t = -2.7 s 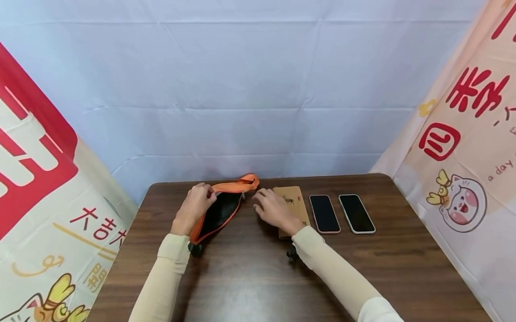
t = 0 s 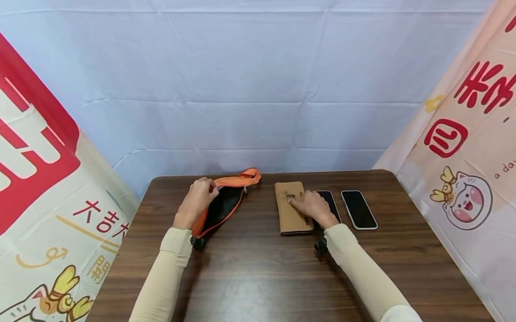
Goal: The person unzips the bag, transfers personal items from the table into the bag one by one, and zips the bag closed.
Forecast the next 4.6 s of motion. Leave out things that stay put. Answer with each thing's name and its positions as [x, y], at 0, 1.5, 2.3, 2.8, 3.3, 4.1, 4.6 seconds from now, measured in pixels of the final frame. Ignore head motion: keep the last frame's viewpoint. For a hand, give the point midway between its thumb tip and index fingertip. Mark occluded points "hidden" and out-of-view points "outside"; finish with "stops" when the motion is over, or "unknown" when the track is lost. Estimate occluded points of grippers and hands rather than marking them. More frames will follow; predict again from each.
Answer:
right hand: [302, 204] [302, 202] [302, 195] [303, 192] stops

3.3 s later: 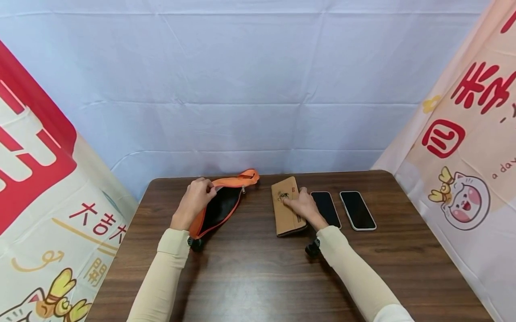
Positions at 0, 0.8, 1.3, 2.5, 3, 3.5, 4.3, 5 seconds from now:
tan wallet: [289, 207] [288, 206] [287, 205] [284, 204] [281, 203] [277, 203] [273, 203] [267, 204]
right hand: [298, 193] [298, 193] [298, 191] [294, 189] [289, 188] [285, 187] [281, 187] [275, 189]

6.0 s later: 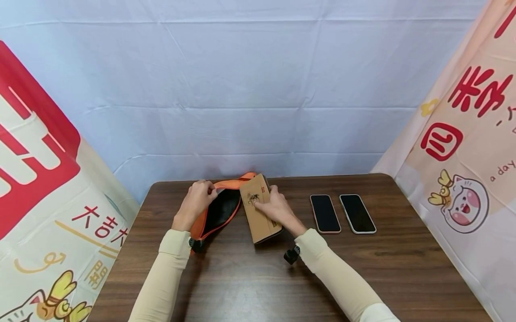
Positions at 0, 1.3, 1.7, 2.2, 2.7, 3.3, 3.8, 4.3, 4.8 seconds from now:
orange waist bag: [221, 207] [220, 207] [218, 207] [216, 208] [215, 208] [213, 208] stops
tan wallet: [260, 209] [250, 215] [247, 217] [244, 219] [241, 221] [237, 223] [234, 224] stops
right hand: [267, 194] [258, 199] [254, 200] [250, 202] [246, 204] [243, 206] [240, 207] stops

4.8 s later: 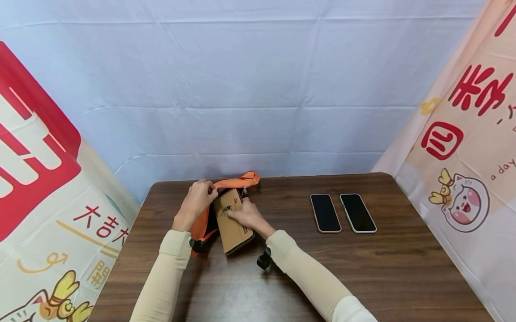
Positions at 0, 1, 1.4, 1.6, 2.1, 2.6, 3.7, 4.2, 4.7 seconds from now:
tan wallet: [232, 221] [232, 213] [229, 211] [229, 209] stops
right hand: [239, 208] [241, 201] [242, 197] [242, 196] [243, 195] [243, 195] [239, 202] stops

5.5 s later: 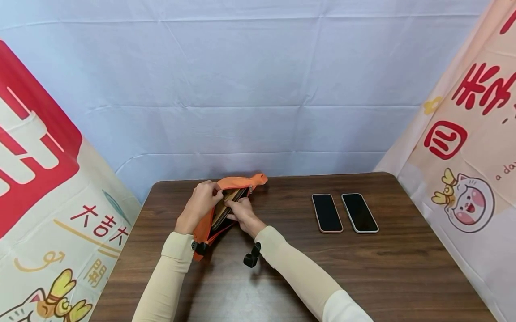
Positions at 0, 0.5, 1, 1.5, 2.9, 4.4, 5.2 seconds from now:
right hand: [235, 204] [238, 201] [237, 202] [235, 209] [236, 214] [239, 212] [250, 201]

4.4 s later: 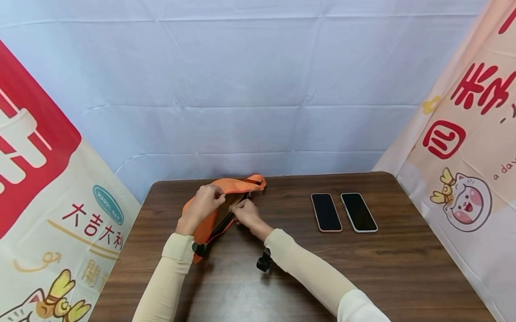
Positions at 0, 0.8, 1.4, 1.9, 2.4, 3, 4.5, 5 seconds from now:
right hand: [239, 212] [250, 201] [261, 198] [268, 198] [276, 194] [284, 191] [304, 187] [311, 187]

